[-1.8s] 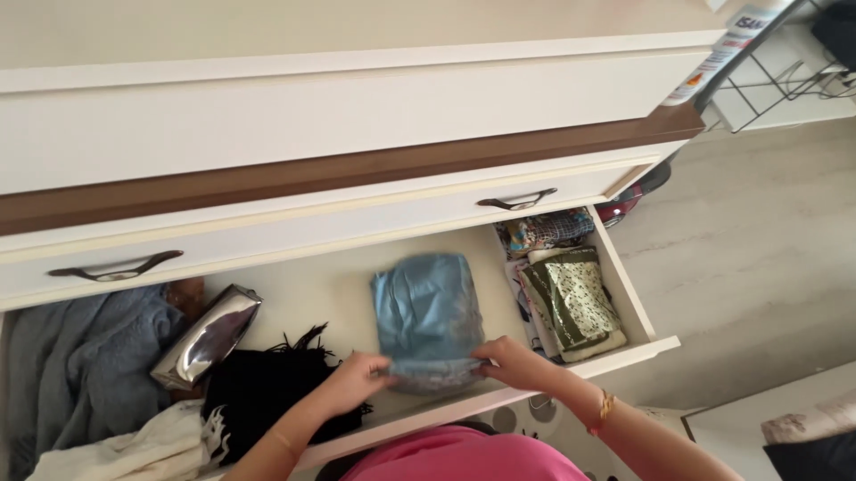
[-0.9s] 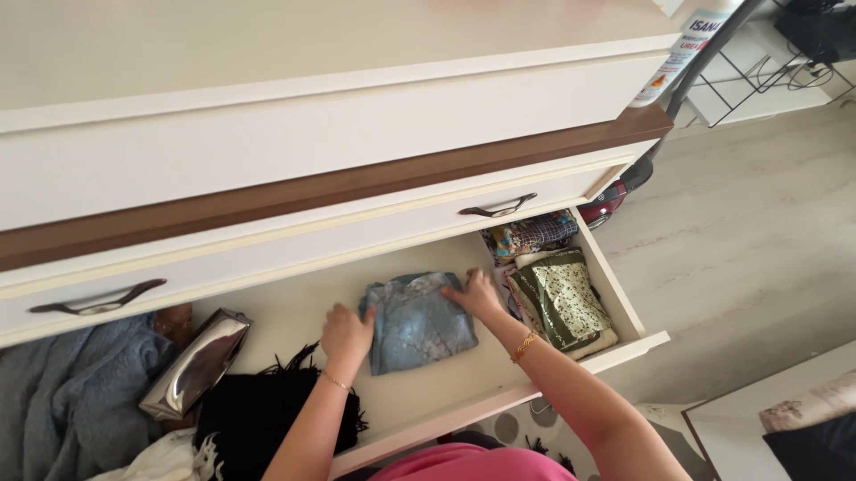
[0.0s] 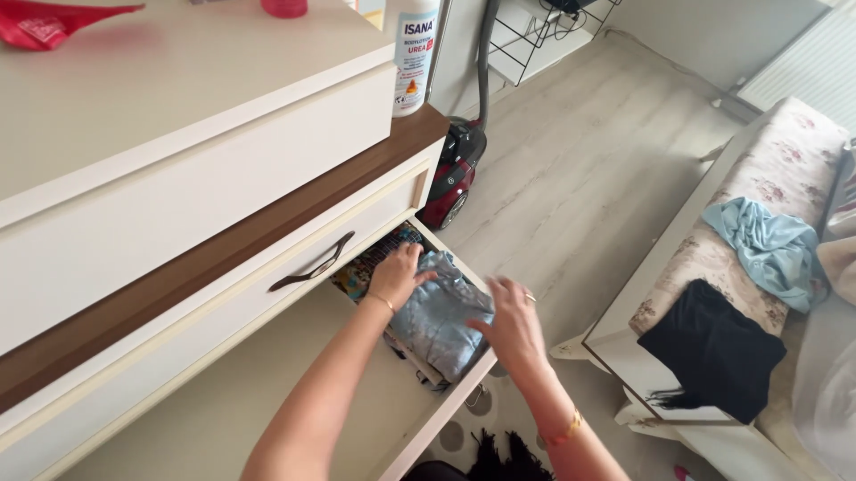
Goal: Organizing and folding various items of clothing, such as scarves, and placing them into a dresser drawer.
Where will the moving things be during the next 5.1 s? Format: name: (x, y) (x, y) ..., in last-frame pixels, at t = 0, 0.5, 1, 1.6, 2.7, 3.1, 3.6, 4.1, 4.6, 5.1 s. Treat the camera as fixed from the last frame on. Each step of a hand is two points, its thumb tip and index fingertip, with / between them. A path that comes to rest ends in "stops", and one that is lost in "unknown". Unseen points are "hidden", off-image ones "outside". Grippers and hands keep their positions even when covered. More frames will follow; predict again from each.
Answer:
light blue satin scarf: (441, 318) (439, 330) (428, 316) (446, 303) outside outside outside outside outside outside
left hand: (434, 270)/(419, 255) (453, 324)/(446, 275) (403, 321)/(401, 295) outside outside outside outside outside outside/(220, 462) outside/(231, 469)
right hand: (468, 326)/(497, 278) (449, 381)/(448, 299) (434, 355)/(440, 287) (411, 332)/(411, 279) (292, 435)/(276, 438) (272, 467)/(265, 468) (292, 442)/(305, 463) (260, 461)/(247, 458) (330, 441)/(320, 349) (311, 468)/(305, 457)

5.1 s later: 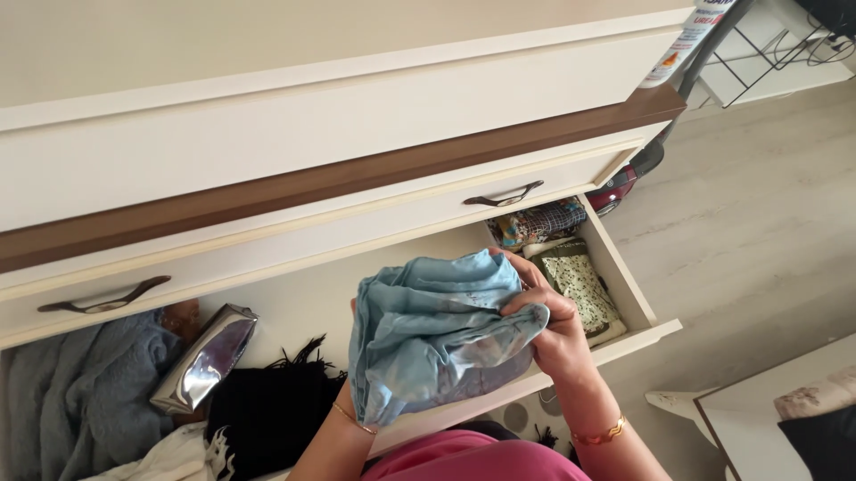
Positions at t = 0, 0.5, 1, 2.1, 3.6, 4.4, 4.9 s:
light blue satin scarf: (441, 334) (443, 343) (550, 293) (630, 286) (482, 296) stops
black fringed scarf: (272, 414) (272, 414) (272, 414) hidden (258, 400) (315, 331) (315, 331)
cream fringed scarf bundle: (160, 458) (160, 458) hidden hidden (119, 479) outside outside
small cream cloth: hidden hidden hidden hidden hidden outside (119, 407)
left hand: (391, 299)/(454, 294) (355, 289)/(408, 271) (495, 261)/(486, 253) (588, 254)/(595, 243) outside/(157, 445) outside outside
right hand: (506, 323)/(506, 313) (506, 311)/(510, 304) (591, 268)/(582, 264) (568, 331)/(592, 274) (324, 416)/(279, 388) (266, 380)/(250, 358) (177, 386)/(174, 395)

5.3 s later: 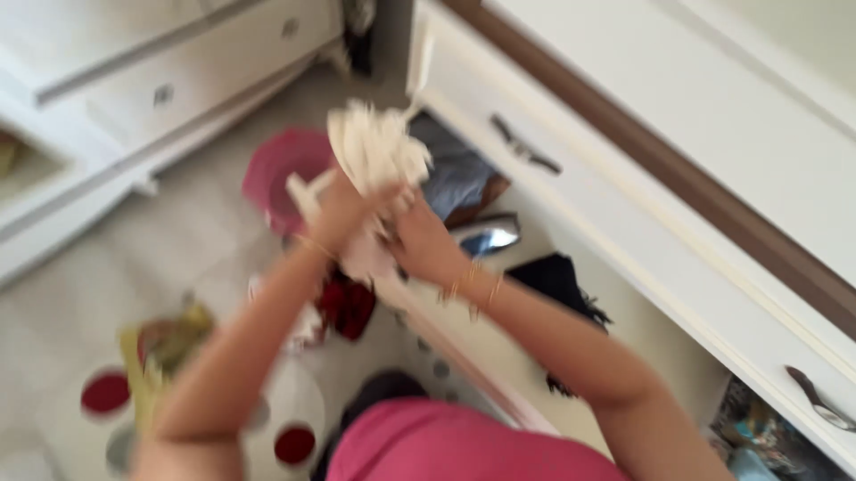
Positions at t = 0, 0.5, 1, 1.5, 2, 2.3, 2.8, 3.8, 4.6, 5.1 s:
shiny silver pouch: (481, 237) (481, 237) (481, 237) (490, 252) (450, 321) (460, 327) (465, 307) stops
black fringed scarf: (555, 301) (555, 301) (555, 301) (578, 329) (406, 198) (403, 214) stops
cream fringed scarf bundle: (372, 180) (85, 402) hidden hidden hidden hidden hidden hidden hidden hidden
gray-blue scarf: (452, 167) (452, 167) (452, 167) (452, 167) (452, 167) (451, 172) (443, 148) (402, 172) (434, 176) (434, 176)
brown fringed scarf: (484, 196) (484, 196) (484, 196) (484, 196) (484, 196) (484, 196) (484, 196) (521, 275) (444, 325) (444, 315)
black floral scarf: hidden hidden hidden hidden hidden hidden hidden (502, 328) (543, 288) (526, 274)
left hand: (395, 187)/(382, 158) (95, 380)/(61, 371) (221, 248)/(214, 233) (476, 288)/(479, 229) (448, 315)/(454, 297) (454, 321)/(439, 311) (435, 268)/(461, 205) (409, 235)/(407, 207) (453, 269)/(494, 291) (431, 272)/(467, 277)
right hand: (385, 233)/(378, 198) (438, 275)/(412, 245) (580, 292)/(578, 271) (580, 348)/(589, 309) (387, 250)/(392, 195) (448, 208)/(460, 203) (398, 232)/(399, 204) (563, 286)/(548, 284) (489, 372)/(497, 323) (509, 302)/(538, 256)

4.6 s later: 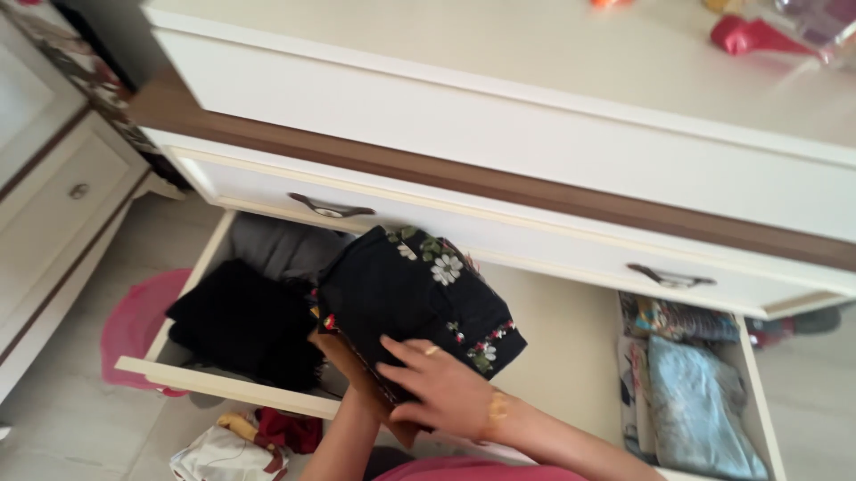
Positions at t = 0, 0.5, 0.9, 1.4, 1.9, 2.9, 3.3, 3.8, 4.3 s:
brown fringed scarf: (358, 381) (355, 371) (323, 386) (308, 398) (261, 400) (384, 323) (374, 321) (379, 315) (379, 315)
black floral scarf: (417, 305) (400, 298) (383, 313) (371, 273) (371, 261) stops
brown and mustard patterned scarf: hidden (336, 314) (332, 357) (348, 347) (279, 326) (559, 332) (520, 351) (492, 370) (506, 369)
left hand: (346, 321)/(392, 321) (329, 334)/(362, 321) (312, 366)/(330, 347) (311, 375)/(314, 352) (319, 338)/(312, 312) (355, 294)/(374, 282) (333, 291)/(360, 280) (444, 352)/(451, 344) (495, 386)/(480, 350)
right hand: (396, 418)/(382, 368) (389, 338)/(392, 283) (402, 292)/(398, 266) (406, 258)/(399, 233) (325, 344)/(323, 285) (555, 337)/(554, 327) (524, 348)/(530, 355) (513, 349)/(502, 327) (546, 362)/(532, 328)

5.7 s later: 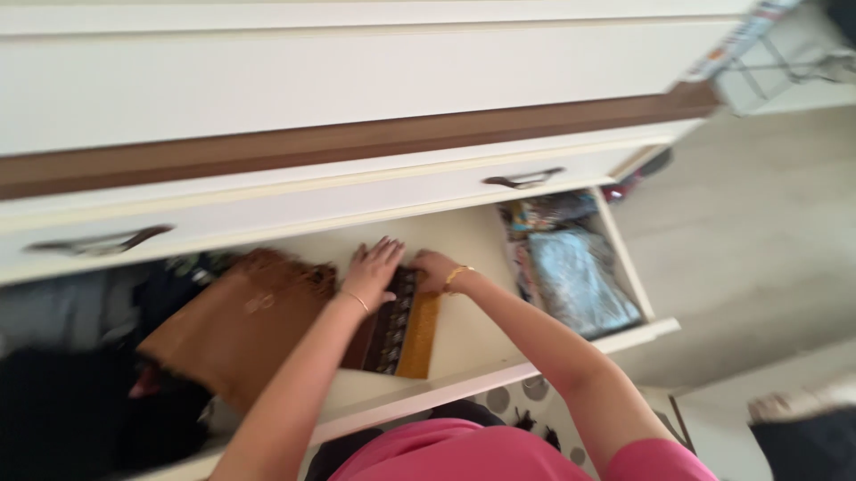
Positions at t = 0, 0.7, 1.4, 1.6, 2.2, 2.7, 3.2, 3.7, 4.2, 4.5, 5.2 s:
brown and mustard patterned scarf: (392, 323) (398, 287) (392, 269) (395, 272) (583, 269) (599, 262) (603, 262) (589, 261) (592, 269) (581, 293) (568, 274)
left hand: (397, 293)/(405, 243) (376, 326)/(382, 320) (359, 259)/(343, 258) (373, 276)/(335, 263) (578, 231)/(561, 219) (581, 214)/(578, 199) (617, 290)/(591, 233) (591, 290)/(581, 244) (574, 325)/(577, 246) (575, 327)/(576, 254) (177, 340)/(149, 319)
right hand: (417, 290)/(409, 268) (454, 322)/(453, 318) (436, 250)/(443, 247) (427, 264)/(447, 251) (588, 299)/(600, 325) (618, 288)/(619, 282) (614, 285)/(615, 277) (614, 287)/(618, 273) (577, 316)/(586, 252) (578, 333)/(583, 258) (280, 353)/(249, 315)

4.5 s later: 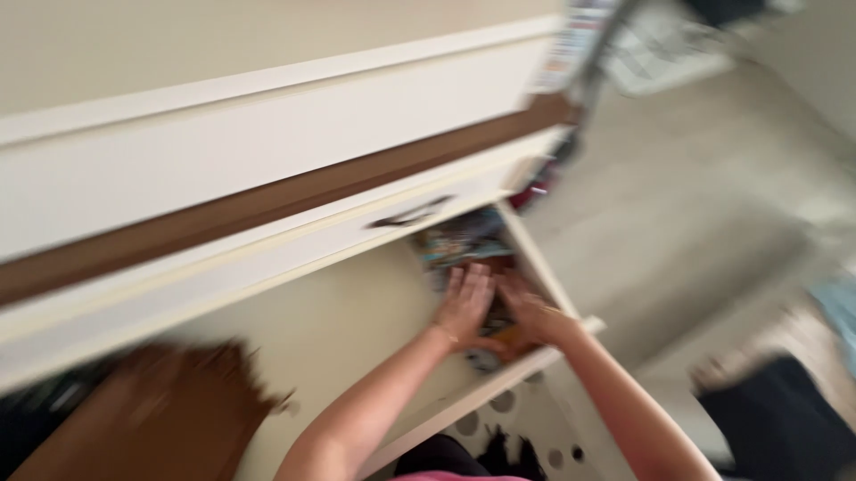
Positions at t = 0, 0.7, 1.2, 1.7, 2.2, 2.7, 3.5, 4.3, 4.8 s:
brown fringed scarf: hidden (105, 454) (220, 345) (299, 326) (303, 347) (308, 334) (335, 283) (337, 280) (339, 273)
black floral scarf: outside outside outside outside outside outside outside outside (14, 469)
brown and mustard patterned scarf: (498, 318) (478, 303) stops
left hand: (500, 354)/(490, 277) (22, 473)/outside (157, 393)/(136, 376) (267, 392)/(252, 358) (274, 429)/(274, 402) (255, 331)/(243, 327) (279, 271)/(270, 269) (278, 324)/(275, 326) (8, 445)/outside
right hand: (506, 357)/(501, 277) (162, 457)/(117, 421) (293, 307)/(274, 292) (348, 348)/(347, 318) (371, 392)/(365, 377) (342, 305)/(357, 279) (380, 289)/(355, 267) (329, 269)/(344, 241) (165, 362)/(166, 339)

